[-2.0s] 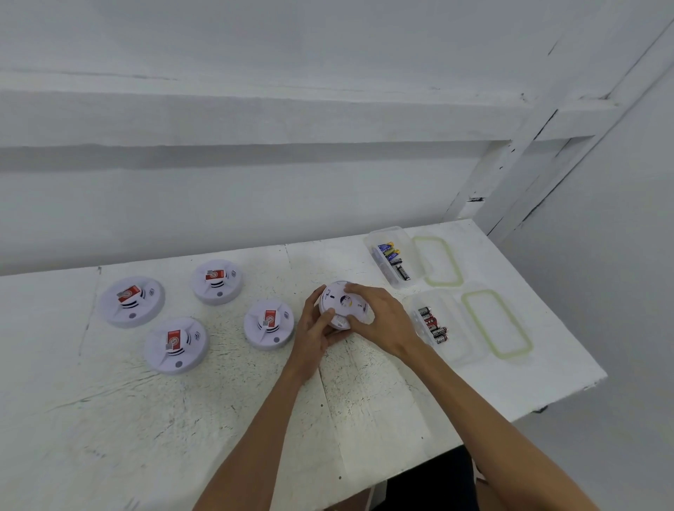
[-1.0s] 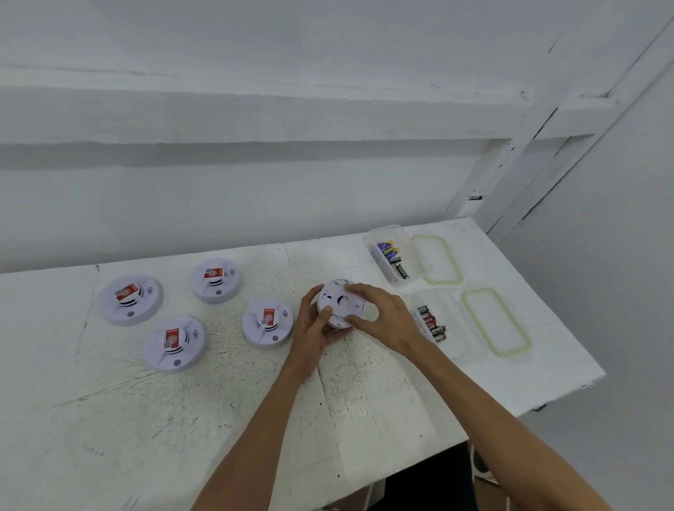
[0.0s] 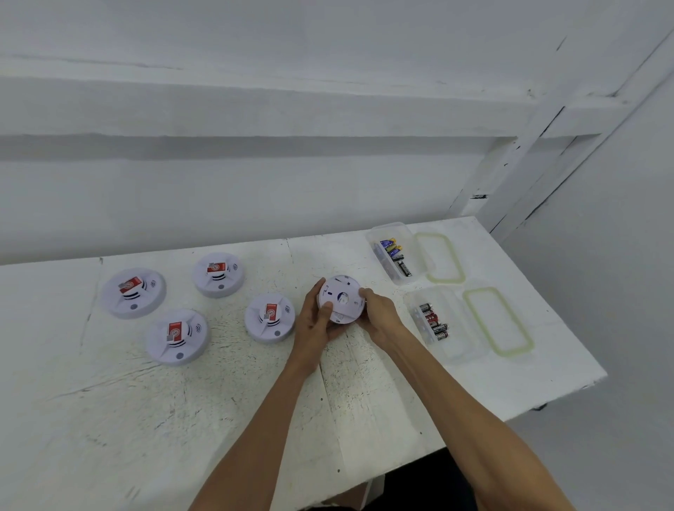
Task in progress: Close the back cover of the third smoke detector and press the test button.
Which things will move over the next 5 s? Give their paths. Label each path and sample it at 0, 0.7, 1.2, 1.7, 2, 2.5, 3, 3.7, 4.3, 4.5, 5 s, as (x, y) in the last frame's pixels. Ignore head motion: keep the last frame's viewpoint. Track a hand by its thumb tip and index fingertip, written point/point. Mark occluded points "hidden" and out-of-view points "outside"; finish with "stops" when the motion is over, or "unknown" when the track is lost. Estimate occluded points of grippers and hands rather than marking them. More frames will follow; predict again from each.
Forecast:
round white smoke detector: (341, 300) (350, 303) (352, 304) (353, 304) (353, 303) (354, 303) (352, 304) (362, 304) (358, 309) stops
left hand: (332, 302)/(326, 282) (339, 306)/(333, 286) (340, 306)/(333, 287) (340, 310)/(333, 287) (337, 307)/(332, 285) (336, 305)/(333, 287) (338, 312)/(336, 289) (347, 315)/(338, 299) (361, 325)/(334, 289) (363, 322)/(333, 284) (365, 322)/(341, 283)
right hand: (359, 295)/(351, 297) (369, 288)/(360, 294) (375, 293)/(356, 295) (371, 297)/(357, 290) (371, 294)/(351, 289) (368, 295)/(359, 291) (366, 322)/(362, 290) (376, 301)/(366, 326) (372, 306)/(362, 319) stops

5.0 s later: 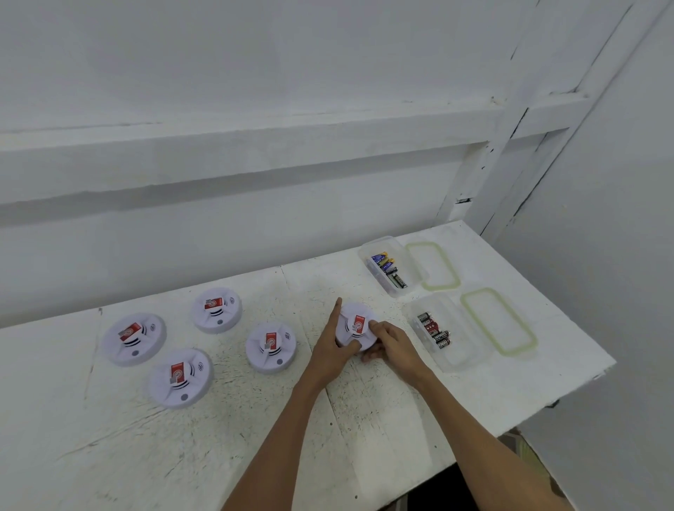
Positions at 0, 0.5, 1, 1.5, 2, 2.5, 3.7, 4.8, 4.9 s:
round white smoke detector: (357, 327) (357, 328) (357, 328) (357, 328) (357, 328) (357, 328) (357, 328) (298, 286) (292, 288)
left hand: (365, 339)/(337, 303) (356, 340)/(337, 302) (337, 333)/(342, 309) (338, 330)/(342, 308) (339, 329)/(341, 308) (338, 330)/(342, 308) (338, 331)/(342, 308) (292, 307)/(287, 287) (290, 307)/(282, 290)
right hand: (370, 322)/(364, 338) (370, 323)/(365, 339) (370, 323)/(363, 336) (369, 322)/(363, 337) (370, 323)/(365, 338) (369, 322)/(365, 338) (370, 322)/(365, 338) (308, 291)/(311, 292) (306, 296)/(307, 290)

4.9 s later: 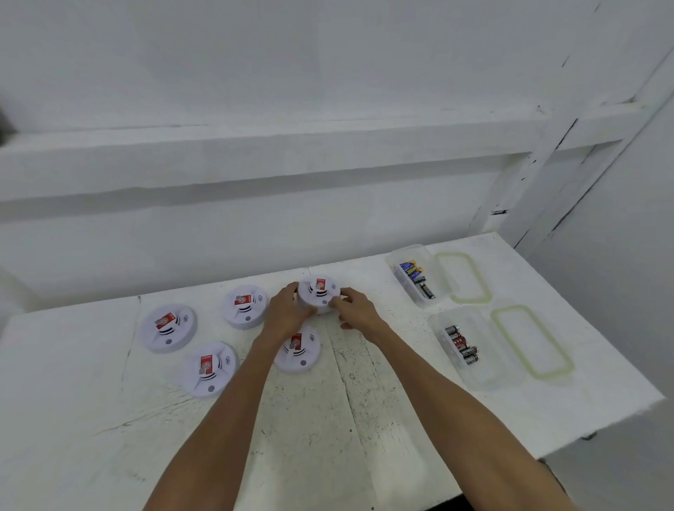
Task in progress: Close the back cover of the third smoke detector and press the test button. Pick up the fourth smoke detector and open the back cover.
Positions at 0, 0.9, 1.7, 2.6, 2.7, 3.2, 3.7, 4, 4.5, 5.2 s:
round white smoke detector: (209, 369) (209, 369) (208, 370) (289, 314) (309, 311) (370, 325) (375, 334) stops
white plastic back cover: hidden hidden hidden (290, 314) (310, 310) (372, 318) (379, 330) stops
left hand: (316, 310)/(308, 292) (238, 317)/(245, 302) (223, 402)/(195, 350) (273, 295)/(283, 298) (292, 293)/(301, 295) (364, 325)/(361, 313) (373, 333)/(371, 319) (369, 331)/(368, 317) (363, 328)/(367, 319) (363, 327)/(367, 319)
right hand: (332, 299)/(333, 294) (276, 304)/(268, 301) (227, 390)/(230, 336) (309, 295)/(306, 294) (331, 293)/(327, 290) (399, 318)/(397, 312) (380, 329)/(388, 323) (373, 331)/(384, 316) (373, 337)/(381, 318) (371, 336)/(387, 317)

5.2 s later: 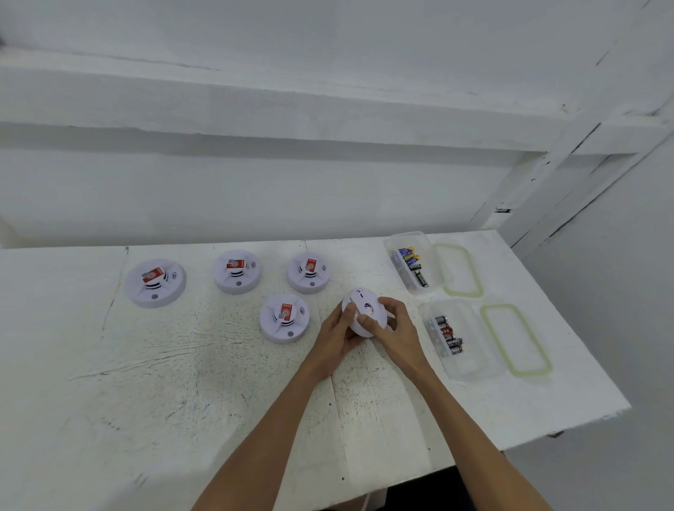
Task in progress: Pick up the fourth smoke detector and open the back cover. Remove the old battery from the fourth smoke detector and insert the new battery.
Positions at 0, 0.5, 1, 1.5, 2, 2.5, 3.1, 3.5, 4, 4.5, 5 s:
white plastic back cover: (369, 309) (368, 308) (374, 307) (396, 313) (396, 320) stops
blue and yellow battery: hidden hidden hidden (358, 294) (371, 303) (375, 305) (373, 307) (374, 304) (384, 302) (471, 338) (463, 352)
left hand: (355, 306)/(360, 299) (363, 315)/(353, 298) (361, 310)/(359, 290) (339, 304)/(352, 300) (353, 310)/(362, 307) (355, 312)/(350, 296) (356, 316)/(347, 294) stops
right hand: (363, 316)/(380, 299) (364, 313)/(378, 303) (371, 314)/(382, 308) (391, 321)/(409, 311) (383, 308)/(386, 295) (381, 311)/(380, 297) (368, 298)/(375, 299) (373, 302)/(375, 300) (377, 299)/(380, 295) (463, 340)/(463, 338) (463, 356)/(468, 341)

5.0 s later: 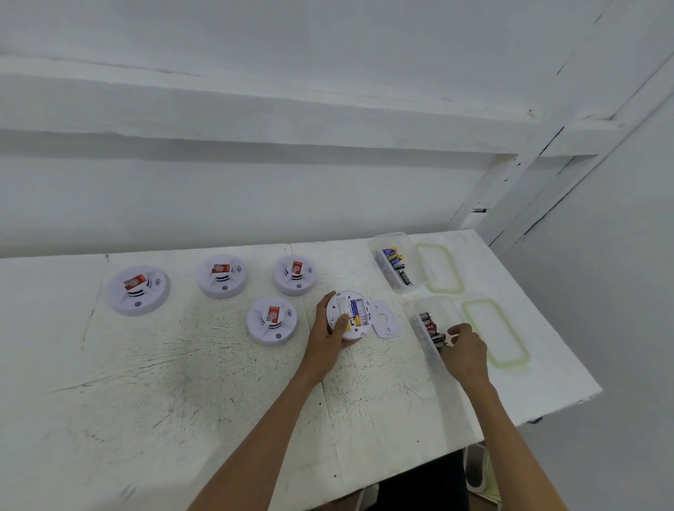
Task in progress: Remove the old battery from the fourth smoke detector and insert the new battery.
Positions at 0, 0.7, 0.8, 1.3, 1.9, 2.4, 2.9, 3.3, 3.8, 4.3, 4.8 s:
round white smoke detector: (349, 315) (349, 315) (349, 315) (352, 320) (349, 321) (350, 317) (361, 317) (364, 318) (374, 323) stops
blue and yellow battery: (354, 308) (355, 309) (355, 309) (361, 312) (359, 313) (361, 311) (444, 315) (450, 339) (446, 359) stops
left hand: (345, 318)/(336, 295) (346, 316)/(338, 294) (346, 316)/(337, 293) (350, 316)/(346, 296) (346, 317)/(345, 298) (345, 313)/(340, 294) (351, 313)/(351, 294) (355, 317)/(353, 299) (365, 320)/(366, 302) (361, 320)/(361, 302) (361, 322)/(361, 304)
right hand: (447, 350)/(452, 336) (364, 320)/(365, 307) (361, 323)/(359, 313) (365, 330)/(362, 321) (363, 326)/(360, 322) (370, 327)/(360, 317) (439, 303)/(432, 303) (449, 337)/(454, 342) (450, 339)/(457, 343) (444, 368)/(449, 345) (448, 360)/(459, 351)

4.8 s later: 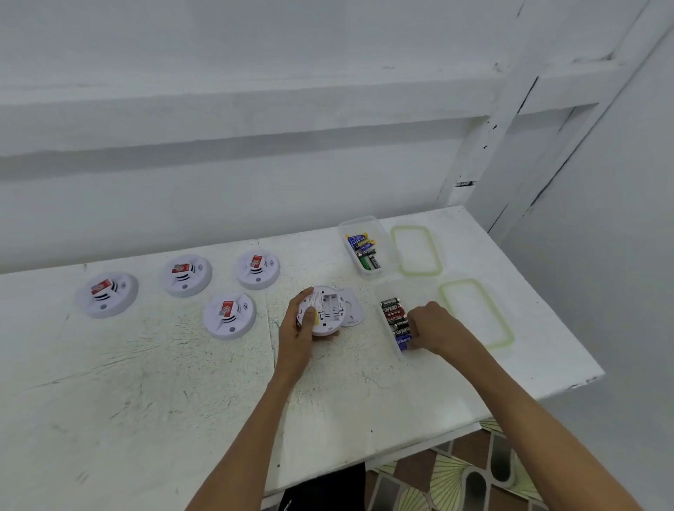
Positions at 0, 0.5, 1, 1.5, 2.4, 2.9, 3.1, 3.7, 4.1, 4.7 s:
blue and yellow battery: (358, 238) (358, 238) (356, 240) (351, 233) (333, 302) (324, 298) stops
blue and yellow battery: hidden hidden hidden hidden (355, 237) (355, 237) (355, 237) (358, 239) (360, 238) (317, 297)
left hand: (311, 310)/(312, 293) (308, 304)/(301, 283) (305, 307)/(300, 291) (306, 307)/(300, 290) (307, 303)/(300, 288) (302, 304)/(294, 290) stops
right hand: (412, 346)/(420, 335) (378, 247)/(370, 243) (355, 250)/(352, 236) (343, 246)/(356, 224) (332, 313)/(328, 291) (323, 304)/(319, 296) (354, 256)/(347, 254) (368, 244)/(366, 235) (363, 229)/(359, 229) (311, 305)/(311, 303)

